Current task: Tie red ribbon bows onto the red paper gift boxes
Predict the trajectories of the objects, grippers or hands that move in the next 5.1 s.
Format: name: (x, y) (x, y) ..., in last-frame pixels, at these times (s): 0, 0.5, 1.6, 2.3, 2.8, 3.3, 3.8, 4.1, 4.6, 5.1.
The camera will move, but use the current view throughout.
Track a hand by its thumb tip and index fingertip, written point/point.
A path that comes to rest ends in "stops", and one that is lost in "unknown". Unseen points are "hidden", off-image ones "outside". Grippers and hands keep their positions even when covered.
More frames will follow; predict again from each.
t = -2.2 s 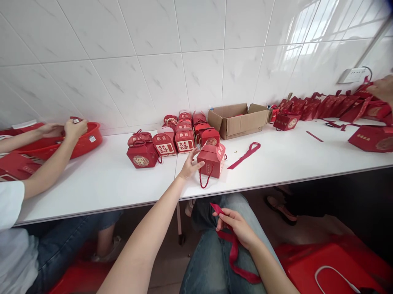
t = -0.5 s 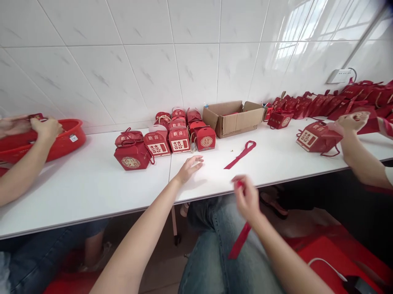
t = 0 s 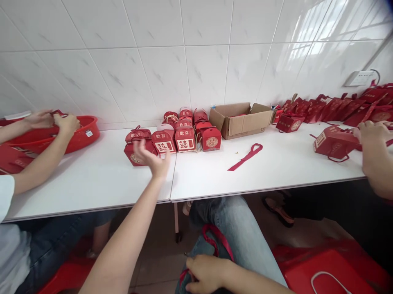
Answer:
red paper gift box: (136, 154) (140, 151) (205, 167) stops
red ribbon: (215, 237) (213, 238) (214, 239) (201, 235) (206, 235) (209, 234) (207, 240) (208, 239) (211, 239) (210, 242)
left hand: (170, 150)/(148, 141) (149, 150)/(117, 149) (196, 151)/(198, 144) (197, 223)/(199, 218) (204, 228)/(201, 242) (205, 231)/(200, 246) (206, 234)/(202, 248) (205, 235)/(200, 249) (208, 232)/(200, 247) (208, 232)/(199, 249)
right hand: outside/(190, 275) outside/(189, 273) (186, 293)/(189, 273) (198, 238)/(204, 248) (204, 238)/(209, 247) (204, 240)/(208, 241) (206, 235)/(207, 244) (209, 235)/(211, 243) (213, 235)/(214, 241) (214, 240)/(216, 245)

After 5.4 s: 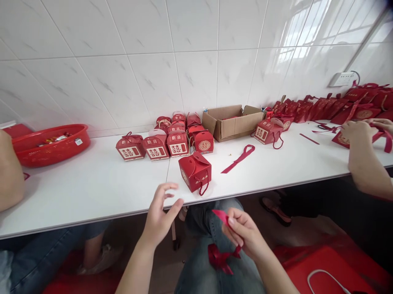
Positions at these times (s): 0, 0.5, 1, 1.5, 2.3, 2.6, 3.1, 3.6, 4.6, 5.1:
red paper gift box: (195, 171) (202, 178) (205, 185) (204, 189) (200, 187) (197, 187) (199, 185) (201, 186) (203, 186) (204, 183)
red ribbon: (224, 255) (229, 215) (226, 217) (228, 218) (216, 208) (214, 204) (212, 183) (206, 166) (214, 189) (206, 175)
left hand: (182, 198)/(179, 192) (201, 178)/(191, 153) (203, 187)/(199, 157) (201, 175)/(208, 171) (203, 164)/(206, 164) (198, 153)/(202, 153) (198, 171)/(196, 156) (198, 177)/(194, 172) (182, 163)/(183, 167) (170, 146)/(170, 150)
right hand: (227, 218)/(232, 229) (228, 162)/(236, 175) (216, 169)/(226, 175) (211, 173)/(223, 177) (210, 161)/(207, 158) (205, 156)/(204, 166) (201, 137)/(201, 145) (231, 82)/(224, 96) (186, 167)/(188, 174) (213, 160)/(213, 163)

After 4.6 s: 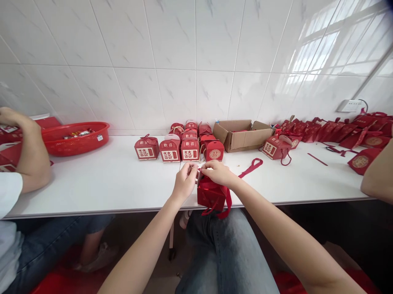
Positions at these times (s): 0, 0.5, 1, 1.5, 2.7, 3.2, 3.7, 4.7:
red ribbon: (226, 194) (221, 179) (205, 171) (211, 172) (234, 155) (231, 143) (225, 141) (225, 141)
left hand: (198, 166)/(198, 170) (192, 148)/(191, 153) (147, 136)/(149, 138) (145, 137)/(147, 139) (212, 106)/(206, 114) (209, 111)/(205, 112) (206, 107)/(197, 106) (213, 101)/(209, 103)
right hand: (201, 170)/(202, 177) (227, 167)/(226, 169) (228, 185)/(229, 194) (247, 174)/(244, 176) (247, 128)/(247, 126) (241, 112)/(237, 115) (238, 110)/(233, 116) (233, 108)/(229, 113)

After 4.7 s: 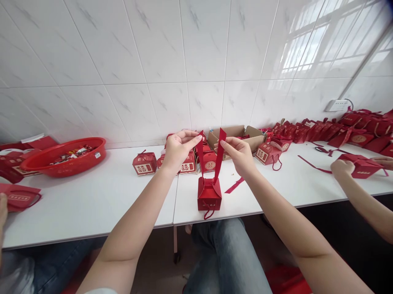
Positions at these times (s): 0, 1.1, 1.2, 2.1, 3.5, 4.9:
red ribbon: (217, 171) (218, 171) (217, 171) (217, 167) (211, 165) (207, 186)
left hand: (203, 137)/(200, 136) (204, 135)/(199, 133) (207, 135)/(202, 134) (212, 141)/(209, 141) (209, 162)/(210, 156) (164, 187)/(165, 188)
right hand: (222, 141)/(219, 143) (219, 142)/(216, 144) (215, 142)/(213, 144) (215, 141)/(212, 144) (217, 156)/(212, 157) (253, 184)/(254, 186)

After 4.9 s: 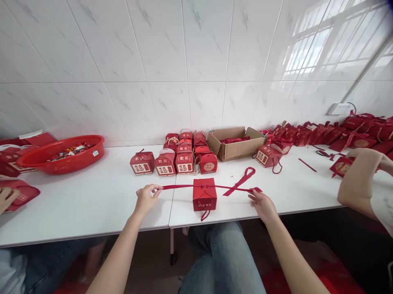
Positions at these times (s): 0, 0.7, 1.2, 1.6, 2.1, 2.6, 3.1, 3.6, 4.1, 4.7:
left hand: (161, 187)/(162, 188) (166, 198)/(167, 193) (167, 198)/(168, 198) (167, 198)/(168, 198) (167, 198)/(168, 200) (167, 197)/(167, 198) stops
right hand: (252, 187)/(253, 189) (245, 195)/(244, 197) (238, 200)/(237, 201) (238, 200)/(236, 201) (239, 200)/(237, 201) stops

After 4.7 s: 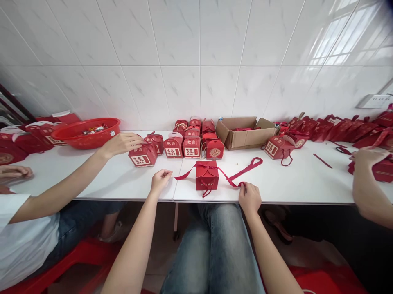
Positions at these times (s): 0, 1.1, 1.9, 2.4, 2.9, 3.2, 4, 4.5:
left hand: (172, 173)/(172, 174) (172, 173)/(172, 174) (171, 175)/(173, 175) (171, 176)/(173, 178) (170, 171)/(172, 170) (197, 161)/(194, 166) (200, 166)/(194, 172) (202, 163)/(195, 169)
right hand: (244, 185)/(241, 184) (244, 184)/(241, 184) (243, 185)/(242, 186) (243, 186)/(242, 187) (248, 182)/(249, 175) (212, 174)/(211, 158) (203, 175)/(203, 167) (211, 165)/(217, 166)

